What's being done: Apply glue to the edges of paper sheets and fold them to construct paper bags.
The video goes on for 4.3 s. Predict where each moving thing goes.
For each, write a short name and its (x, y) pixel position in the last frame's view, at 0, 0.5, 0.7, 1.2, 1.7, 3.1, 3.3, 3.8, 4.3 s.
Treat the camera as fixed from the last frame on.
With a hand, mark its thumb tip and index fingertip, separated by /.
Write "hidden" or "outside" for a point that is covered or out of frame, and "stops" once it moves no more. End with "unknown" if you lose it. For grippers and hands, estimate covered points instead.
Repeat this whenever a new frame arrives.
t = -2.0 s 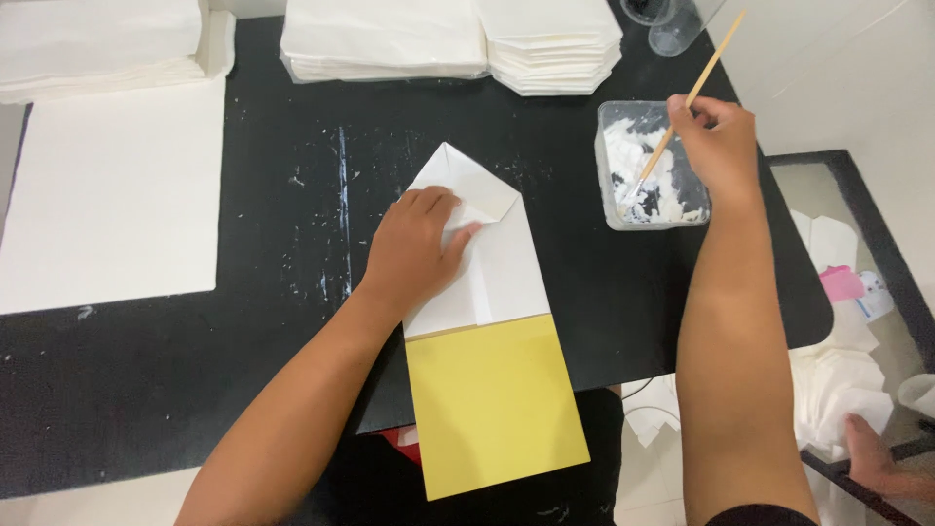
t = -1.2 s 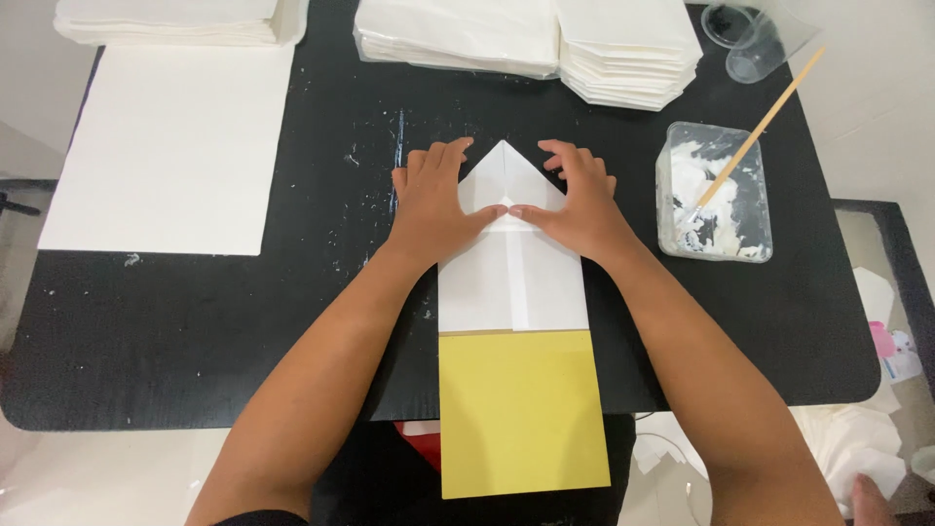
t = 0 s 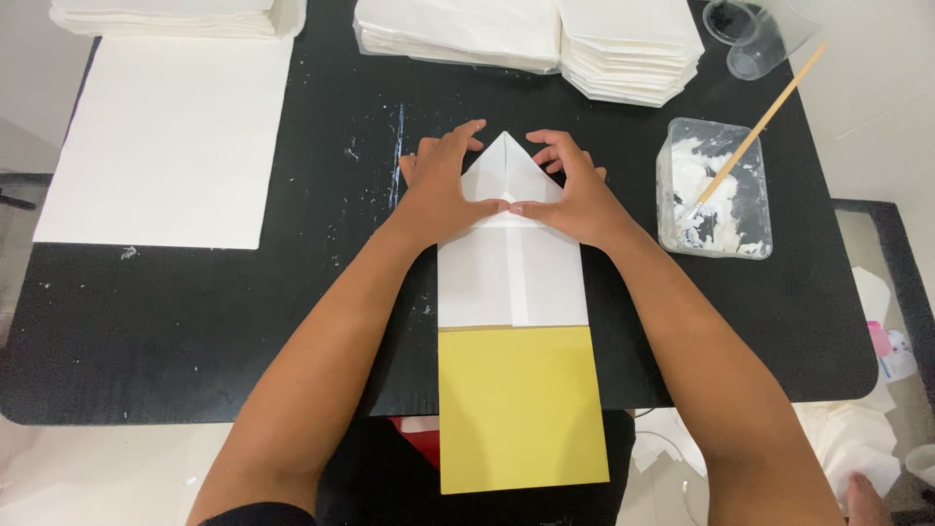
left hand: (504, 211)/(482, 125) (502, 211)/(490, 127) (497, 212)/(498, 162) (497, 210)/(496, 185) (503, 213)/(500, 152) (501, 232)/(500, 197) (501, 229)/(497, 203) (501, 229)/(499, 207) (497, 229)/(491, 199)
right hand: (513, 214)/(531, 141) (510, 210)/(526, 132) (530, 176)/(536, 128) (523, 180)/(524, 139) (531, 175)/(527, 142) (535, 205)/(511, 201) (533, 210)/(512, 210) (528, 222)/(504, 216) (541, 197)/(524, 192)

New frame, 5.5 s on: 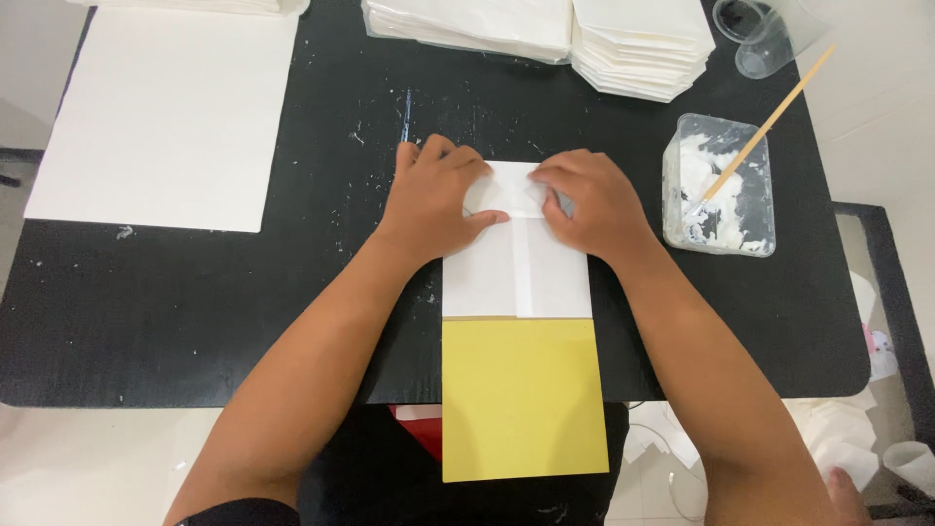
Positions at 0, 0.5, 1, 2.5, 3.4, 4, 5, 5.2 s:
left hand: (502, 215)/(487, 178) (507, 228)/(505, 196) (501, 224)/(500, 208) (492, 202)/(491, 180) (494, 206)/(491, 185) (490, 208)/(493, 191) (495, 227)/(493, 221) (477, 229)/(479, 174)
right hand: (548, 192)/(533, 186) (532, 210)/(514, 203) (547, 197)/(524, 191) (547, 194)/(539, 189) (549, 194)/(540, 187) (537, 201)/(531, 190) (533, 228)/(524, 219) (539, 232)/(537, 169)

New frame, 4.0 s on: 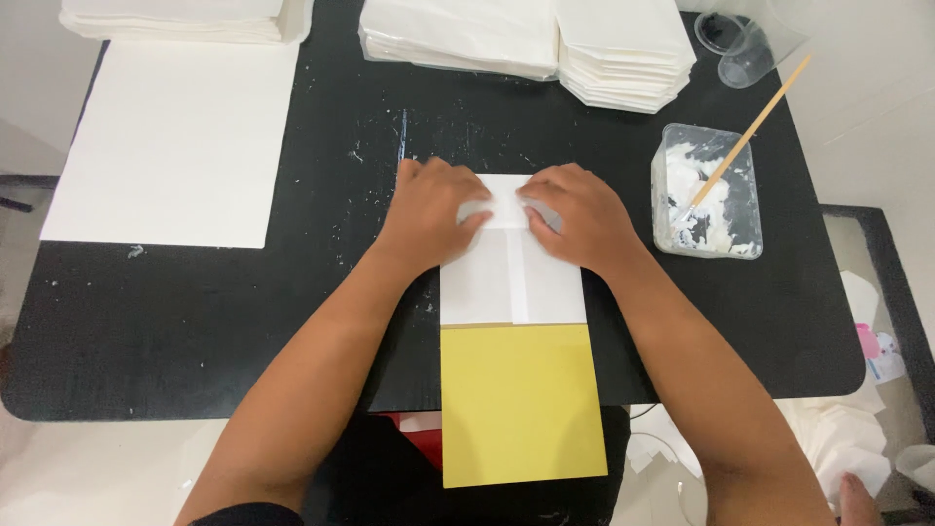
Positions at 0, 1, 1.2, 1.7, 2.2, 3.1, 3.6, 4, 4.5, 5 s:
white paper bag: (511, 251) (511, 249) (510, 247) (508, 254) (523, 275) (650, 99) (621, 101) (638, 104) (642, 100) (769, 93)
yellow cardboard template: (520, 378) (518, 378) (518, 378) (514, 385) (514, 409) (458, 107) (437, 103) (453, 108) (452, 106) (392, 54)
left hand: (484, 218)/(486, 202) (489, 236)/(487, 230) (471, 238)/(473, 186) (465, 197)/(469, 165) (503, 201)/(502, 165) (395, 119)/(390, 89) (369, 111)/(368, 81) (383, 120)/(385, 93) (378, 116)/(379, 92) (258, 67)/(223, 40)
right hand: (530, 210)/(524, 199) (526, 236)/(517, 228) (532, 240)/(528, 179) (534, 195)/(543, 168) (549, 197)/(542, 179) (747, 116)/(758, 128) (709, 126)/(701, 145) (727, 119)/(720, 138) (724, 120)/(723, 137) (847, 137)/(898, 118)

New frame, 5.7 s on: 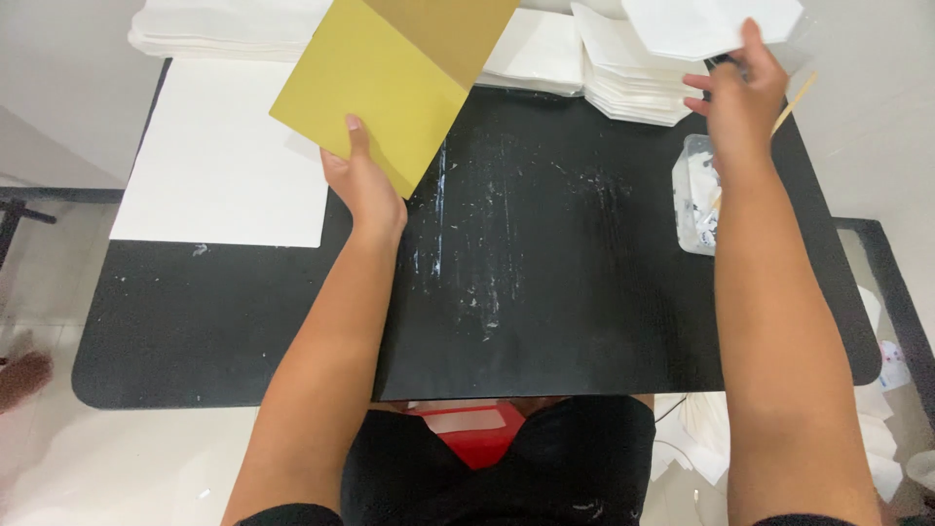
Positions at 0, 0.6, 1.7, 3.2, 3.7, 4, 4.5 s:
white paper bag: (709, 22) (643, 41) stops
yellow cardboard template: (412, 51) (423, 46) (481, 232) (489, 264) stops
left hand: (350, 120)/(340, 105) (352, 115)/(332, 99) (463, 352)/(438, 315) (369, 312)/(363, 286) (265, 229)/(297, 196) (287, 206)/(296, 179) (253, 181)/(248, 150)
right hand: (729, 67)/(750, 22) (648, 84)/(696, 41) (588, 335)/(576, 320) (638, 397)/(643, 358) (619, 419)/(621, 401) (573, 425)/(544, 410) (342, 158)/(349, 163)

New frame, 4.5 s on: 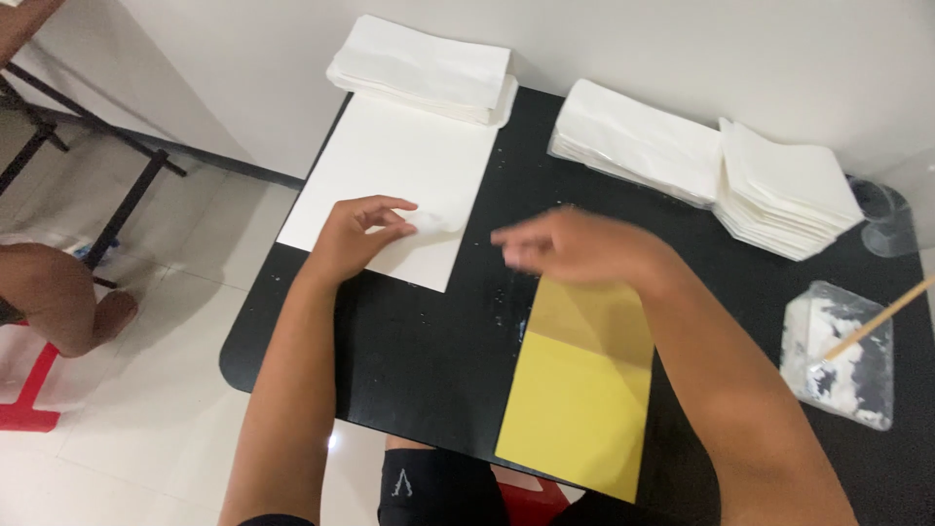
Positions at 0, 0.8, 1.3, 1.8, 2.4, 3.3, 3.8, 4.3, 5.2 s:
yellow cardboard template: (587, 351) (587, 351) (587, 351) (587, 351) (587, 351) (587, 351) (587, 351) (582, 359) (568, 419)
white paper sheet: (394, 183) (382, 184) (383, 178) (354, 159) (431, 219) (645, 295) (616, 272) (688, 235) (795, 245)
left hand: (411, 233)/(415, 207) (410, 220)/(401, 212) (404, 216)/(408, 209) (369, 196)/(384, 199) (397, 329)/(375, 322) (559, 187)/(560, 187) (536, 189)/(538, 191) (590, 249)/(587, 235) (618, 285)/(623, 289)
right hand: (509, 251)/(502, 245) (470, 124)/(469, 120) (467, 112)/(455, 108) (447, 161)/(440, 123) (570, 205)/(572, 194) (813, 285)/(851, 263) (715, 304)/(710, 290) (812, 282)/(854, 263) (858, 299)/(893, 286)

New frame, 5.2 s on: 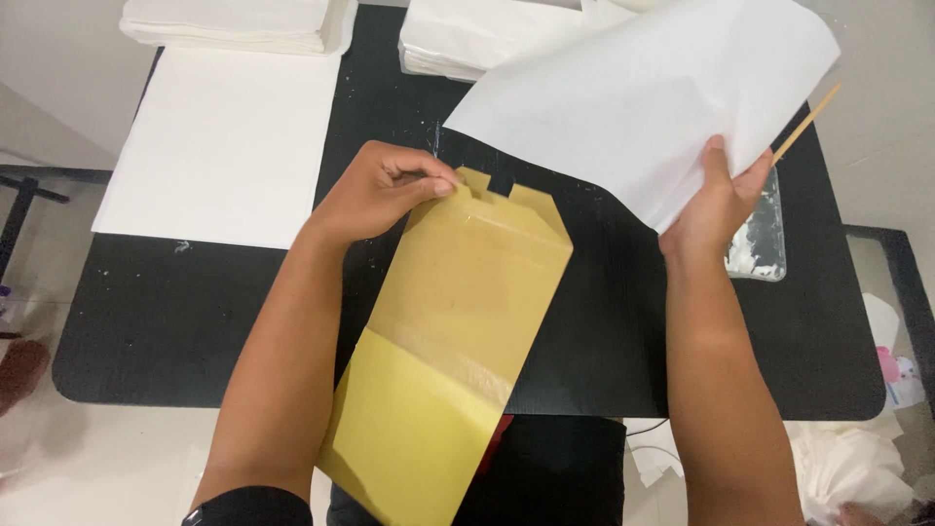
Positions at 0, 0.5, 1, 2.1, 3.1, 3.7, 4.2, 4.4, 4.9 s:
yellow cardboard template: (446, 343) (453, 312) (469, 309) (501, 280) stops
white paper sheet: (650, 102) (567, 118) (522, 124) (485, 129) stops
left hand: (450, 182)/(462, 187) (420, 127)/(425, 127) (461, 151)/(465, 147) (473, 152)/(474, 160) (453, 157)/(463, 151) (452, 158)/(462, 151) (457, 157)/(466, 153) (459, 157)/(466, 154) (463, 163)/(469, 147)
right hand: (716, 144)/(749, 121) (634, 154)/(651, 132) (590, 188)/(617, 166) (573, 190)/(571, 164) (553, 205)/(570, 164) stops

